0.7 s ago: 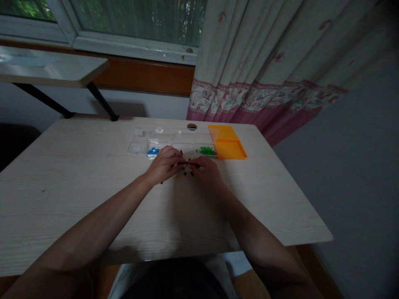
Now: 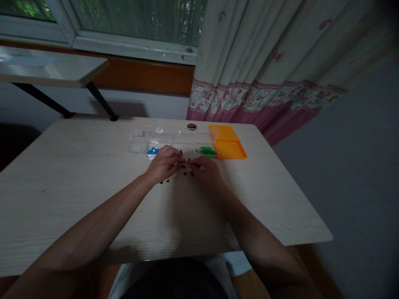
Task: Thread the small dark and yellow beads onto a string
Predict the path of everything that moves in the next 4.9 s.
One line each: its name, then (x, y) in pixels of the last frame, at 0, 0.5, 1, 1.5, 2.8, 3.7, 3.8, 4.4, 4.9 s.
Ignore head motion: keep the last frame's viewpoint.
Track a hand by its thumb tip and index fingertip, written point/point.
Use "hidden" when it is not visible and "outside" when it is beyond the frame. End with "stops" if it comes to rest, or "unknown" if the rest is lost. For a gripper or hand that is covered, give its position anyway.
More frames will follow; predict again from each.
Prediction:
thin beading string: (185, 164) (183, 159) (184, 161) (186, 163) (183, 158) (176, 154) (176, 154) (177, 153) (181, 156)
small dark bead: (185, 174) (184, 174) (190, 168) (189, 164) hidden hidden hidden hidden hidden
left hand: (183, 165)/(185, 162) (181, 161)/(184, 159) (182, 162)/(186, 160) (184, 165)/(187, 161) (181, 159)/(181, 156) (174, 154)/(175, 151) (174, 153)/(175, 151) (175, 154)/(176, 151) (178, 157)/(180, 154)
right hand: (191, 166)/(187, 164) (187, 175)/(186, 173) (190, 168)/(188, 167) (191, 164)/(189, 164) (190, 163)/(187, 164) (188, 170)/(186, 167) (189, 170)/(186, 167) (188, 171)/(187, 170) (190, 168)/(187, 167)

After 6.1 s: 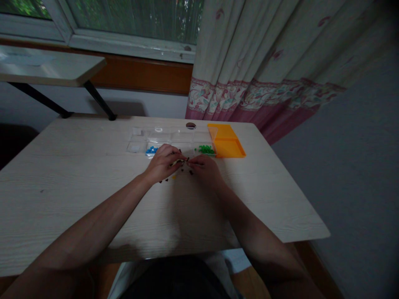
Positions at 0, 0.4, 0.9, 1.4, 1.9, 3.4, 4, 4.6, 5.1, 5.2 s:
thin beading string: (185, 160) (185, 159) (185, 159) (185, 160) (185, 161) (180, 156) (178, 155) stops
small dark bead: (182, 170) (182, 170) (184, 168) (188, 162) (186, 162) hidden hidden hidden hidden hidden
left hand: (182, 163)/(186, 159) (181, 162)/(186, 158) (181, 162)/(186, 158) (183, 164)/(186, 159) (183, 165)/(186, 160) (177, 154)/(176, 153) (174, 153)/(174, 151) stops
right hand: (190, 164)/(187, 164) (185, 171)/(184, 169) (188, 169)/(185, 169) (190, 163)/(189, 163) (188, 163)/(188, 163) (190, 161)/(189, 163) (192, 160)/(191, 162) (197, 164)/(194, 161) stops

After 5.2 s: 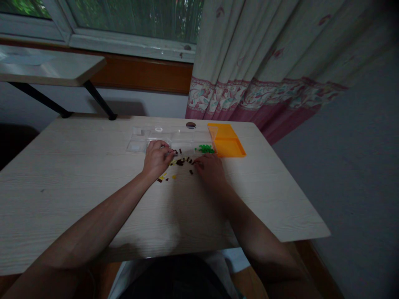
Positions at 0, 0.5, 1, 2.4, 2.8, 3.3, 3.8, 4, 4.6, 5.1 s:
thin beading string: (175, 153) (174, 155) (175, 154) (186, 160) (185, 160) (184, 157) (179, 154) (178, 153) (175, 152) (174, 152)
left hand: (173, 152)/(173, 152) (174, 154)/(174, 155) (174, 153)/(175, 152) (182, 163)/(186, 158) (183, 162)/(185, 159) (180, 159)/(181, 157) (175, 151)/(174, 150) stops
right hand: (197, 164)/(195, 163) (198, 165)/(194, 163) (196, 164)/(195, 165) (189, 162)/(187, 164) (189, 161)/(187, 163) (193, 157)/(187, 160) (197, 160)/(194, 159) (196, 164)/(192, 162) (194, 174)/(193, 171) (194, 173)/(193, 173)

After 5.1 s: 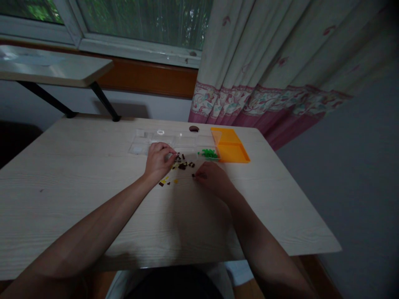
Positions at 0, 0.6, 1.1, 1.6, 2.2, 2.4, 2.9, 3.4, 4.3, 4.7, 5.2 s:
thin beading string: (177, 155) (177, 155) (183, 157) (189, 165) (188, 166) (188, 165) (188, 165) (186, 161) (182, 157) stops
small dark bead: (193, 174) (193, 173) (195, 169) (192, 166) (190, 166) (190, 165) hidden hidden hidden hidden hidden
left hand: (176, 154)/(176, 153) (174, 153)/(176, 153) (181, 159)/(183, 157) (187, 169)/(190, 164) (187, 168)/(189, 166) (187, 168)/(188, 166) (186, 168)/(189, 164) (183, 162)/(186, 159) (178, 154)/(178, 152) stops
right hand: (196, 177)/(195, 178) (195, 174)/(194, 175) (195, 169)/(194, 169) (192, 168)/(192, 169) (191, 166)/(191, 169) (192, 166)/(192, 168) (192, 165)/(191, 168) (192, 165)/(192, 167) (191, 166)/(190, 168) stops

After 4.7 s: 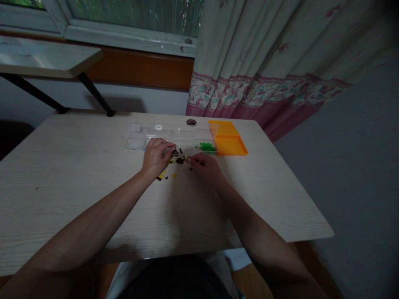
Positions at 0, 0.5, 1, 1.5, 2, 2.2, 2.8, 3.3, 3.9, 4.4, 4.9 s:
thin beading string: (178, 151) (177, 150) (176, 149) (176, 150) (178, 150) (181, 152) (186, 160) (186, 160) (186, 159) (184, 155) (178, 152)
small dark bead: (191, 169) (191, 169) (191, 169) (191, 168) (191, 165) (191, 163) (189, 161) (188, 160) hidden hidden hidden
left hand: (173, 148)/(175, 146) (174, 148)/(175, 146) (173, 149)/(175, 146) (174, 149)/(175, 146) (176, 151)/(178, 148) (178, 154)/(181, 152) (185, 165)/(187, 159) (185, 163)/(187, 160) (184, 162)/(185, 160) (181, 157)/(183, 155) (174, 148)/(174, 148)
right hand: (189, 160)/(188, 161) (191, 162)/(188, 161) (194, 169)/(190, 167) (193, 169)/(190, 169) (193, 166)/(190, 167) (193, 164)/(191, 163) (191, 162)/(189, 162) (190, 162)/(188, 161) (191, 158)/(188, 161) (194, 155)/(192, 159) (196, 162)/(192, 159)

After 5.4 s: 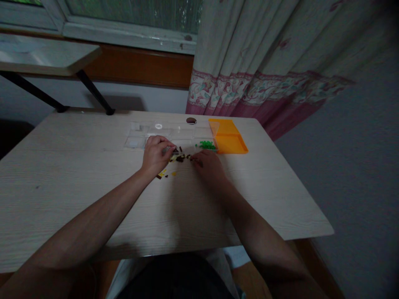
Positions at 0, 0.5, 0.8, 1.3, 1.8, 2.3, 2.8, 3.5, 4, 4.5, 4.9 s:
thin beading string: (176, 149) (176, 149) (175, 148) (181, 150) (186, 157) (186, 158) (186, 158) (186, 155) (181, 151) (179, 150) (178, 149)
left hand: (174, 147)/(174, 147) (174, 147)/(174, 146) (173, 146)/(174, 145) (179, 151)/(180, 149) (185, 163)/(186, 157) (185, 162)/(185, 158) (184, 160)/(185, 157) (182, 157)/(185, 154) (177, 149)/(178, 146) stops
right hand: (195, 161)/(191, 160) (196, 161)/(194, 161) (196, 160)/(194, 162) (194, 156)/(193, 156) (190, 157)/(189, 159) (188, 159)/(187, 161) (190, 155)/(187, 160) (195, 153)/(193, 156) (196, 159)/(194, 156) stops

